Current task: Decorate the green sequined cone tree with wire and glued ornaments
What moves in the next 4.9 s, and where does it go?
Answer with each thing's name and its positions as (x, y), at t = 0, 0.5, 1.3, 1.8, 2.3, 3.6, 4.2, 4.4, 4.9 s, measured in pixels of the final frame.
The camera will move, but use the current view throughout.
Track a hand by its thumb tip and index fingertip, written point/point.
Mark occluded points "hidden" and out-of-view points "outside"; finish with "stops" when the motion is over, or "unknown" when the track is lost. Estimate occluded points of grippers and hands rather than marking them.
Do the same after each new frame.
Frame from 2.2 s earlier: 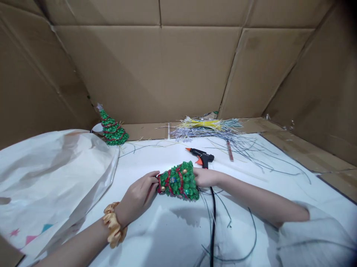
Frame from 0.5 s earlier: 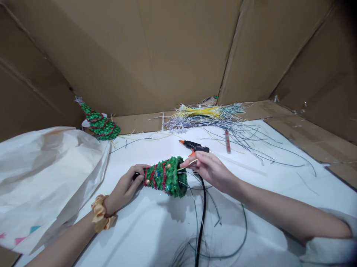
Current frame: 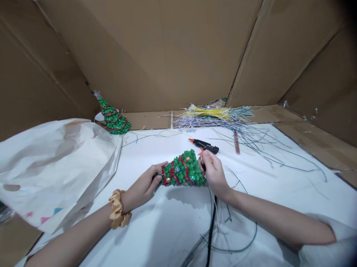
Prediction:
bunch of thin green and white wires: (203, 165) (212, 200) (213, 202) (213, 202) (210, 200) (202, 194) (201, 192) (203, 190) (215, 198)
left hand: (159, 176)/(162, 177) (160, 176)/(162, 179) (162, 175)/(165, 167) (164, 176)/(171, 167) (163, 176)/(171, 168) (160, 182)/(163, 182) (161, 180)/(168, 173) (161, 180)/(167, 173) (161, 183)/(166, 179)
right hand: (203, 150)/(204, 165) (202, 154)/(204, 167) (200, 157)/(202, 167) (201, 157)/(204, 167) (196, 154)/(197, 161) (197, 179)/(199, 181) (192, 176)/(193, 177) (193, 175)/(197, 177) (202, 176)/(199, 175)

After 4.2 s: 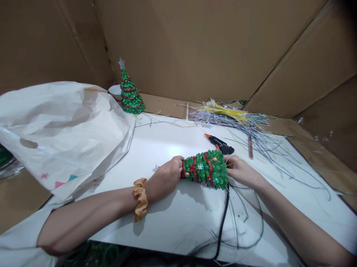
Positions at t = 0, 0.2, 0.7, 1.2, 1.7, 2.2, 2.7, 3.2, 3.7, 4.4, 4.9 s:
green sequined cone tree with red garland: (206, 169) (206, 169) (205, 169) (203, 169) (207, 171) (206, 170) (206, 171) (205, 163) (205, 159) stops
black and orange hot glue gun: (221, 145) (221, 145) (221, 145) (221, 145) (264, 135) (277, 132) (234, 164) (221, 174) (215, 175) (212, 178) (212, 179)
bunch of thin green and white wires: (233, 187) (233, 186) (237, 195) (235, 176) (246, 182) stops
left hand: (179, 168)/(185, 162) (179, 167)/(185, 162) (180, 171)/(184, 168) (179, 167)/(183, 161) (179, 168)/(183, 167) (177, 167)/(181, 167) (176, 164)/(180, 166) (175, 163)/(178, 166) stops
right hand: (213, 170)/(212, 171) (213, 170)/(215, 172) (220, 172)/(217, 170) (232, 164)/(220, 160) (262, 148)/(263, 149) (282, 148)/(273, 143) (238, 178)/(232, 177) (223, 191)/(222, 189) (218, 191)/(218, 191) (211, 194)/(209, 187) (210, 194)/(209, 186)

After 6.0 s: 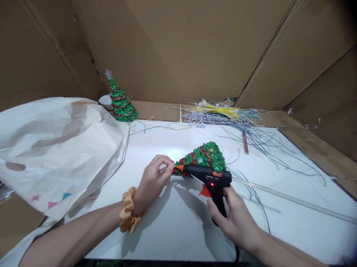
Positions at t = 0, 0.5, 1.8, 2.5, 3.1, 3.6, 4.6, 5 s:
right hand: (211, 199)/(209, 189) (212, 197)/(210, 190) (213, 199)/(211, 195) stops

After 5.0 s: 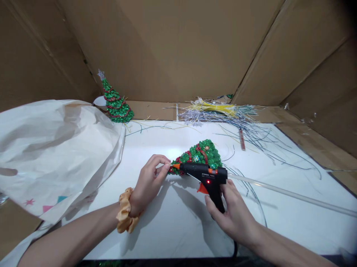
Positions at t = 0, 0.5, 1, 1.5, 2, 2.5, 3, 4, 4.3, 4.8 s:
right hand: (209, 195)/(208, 192) (209, 196)/(208, 192) (209, 196)/(208, 194) (209, 197)/(207, 194) (209, 196)/(208, 194) (209, 197)/(207, 194) (208, 197)/(206, 192) (209, 195)/(207, 186) (209, 194)/(207, 188) (208, 190)/(204, 180)

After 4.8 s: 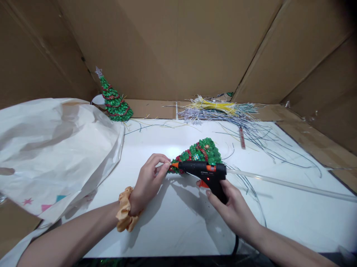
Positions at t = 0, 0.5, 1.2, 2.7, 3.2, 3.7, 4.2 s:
black and orange hot glue gun: (208, 175) (208, 175) (208, 175) (209, 178) (212, 177) (265, 145) (249, 140)
right hand: (208, 189)/(203, 178) (208, 189)/(204, 180) (207, 190)/(203, 177) (209, 192)/(205, 186) (213, 191)/(209, 185) (259, 158)/(252, 155) (244, 144)/(245, 150)

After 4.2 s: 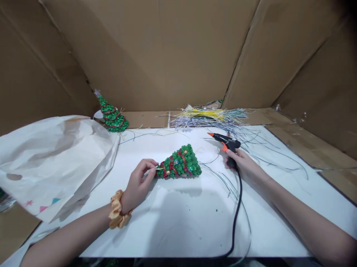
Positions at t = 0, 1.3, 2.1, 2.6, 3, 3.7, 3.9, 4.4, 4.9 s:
black and orange hot glue gun: (228, 145) (222, 145) (217, 143) (218, 149) stops
bunch of thin green and white wires: (215, 173) (215, 173) (215, 173) (210, 167) (202, 156) (203, 148) stops
left hand: (154, 169)/(155, 172) (155, 167)/(156, 170) (155, 167)/(156, 171) (155, 167)/(157, 171) (158, 166)/(157, 170) (166, 171)/(172, 164) (167, 171)/(172, 166) stops
right hand: (225, 149)/(227, 154) (226, 152)/(228, 147) (209, 156)/(202, 152) (197, 149)/(199, 155) (198, 145)/(202, 152) (194, 143)/(198, 152) stops

